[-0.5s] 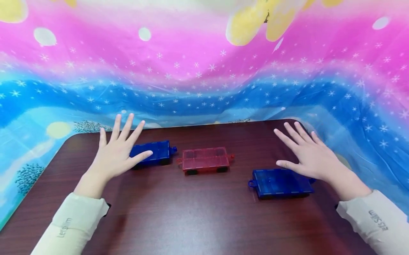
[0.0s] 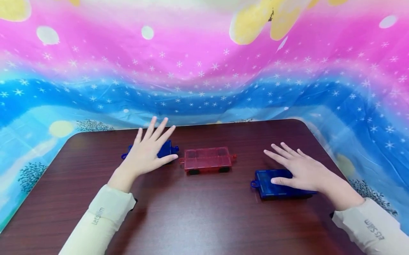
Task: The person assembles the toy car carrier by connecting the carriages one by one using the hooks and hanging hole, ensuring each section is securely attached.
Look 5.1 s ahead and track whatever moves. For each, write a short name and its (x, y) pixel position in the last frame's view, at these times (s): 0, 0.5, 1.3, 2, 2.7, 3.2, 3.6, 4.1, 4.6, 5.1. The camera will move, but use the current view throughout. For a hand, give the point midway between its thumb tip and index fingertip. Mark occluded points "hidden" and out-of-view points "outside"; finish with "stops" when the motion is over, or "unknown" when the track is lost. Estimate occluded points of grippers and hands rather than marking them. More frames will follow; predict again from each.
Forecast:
blue toy carriage: (284, 183) (284, 183) (284, 183) (279, 175) (269, 161) (264, 157) stops
left hand: (177, 141) (198, 150) (204, 159) (204, 160) unknown
right hand: (270, 166) (268, 179) (271, 184) (266, 175) (257, 161) (253, 156) (252, 156) (251, 156) (246, 152) (226, 150)

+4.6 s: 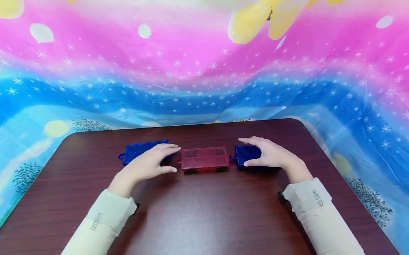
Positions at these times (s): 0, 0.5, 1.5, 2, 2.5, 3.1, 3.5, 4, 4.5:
blue toy carriage: (146, 152) (146, 152) (147, 153) (147, 153) (145, 154) (142, 161) (145, 162) (149, 163) (149, 163)
left hand: (180, 159) (148, 155) (157, 151) (157, 152) (154, 154) (153, 162) unknown
right hand: (244, 151) (225, 150) (201, 160) stops

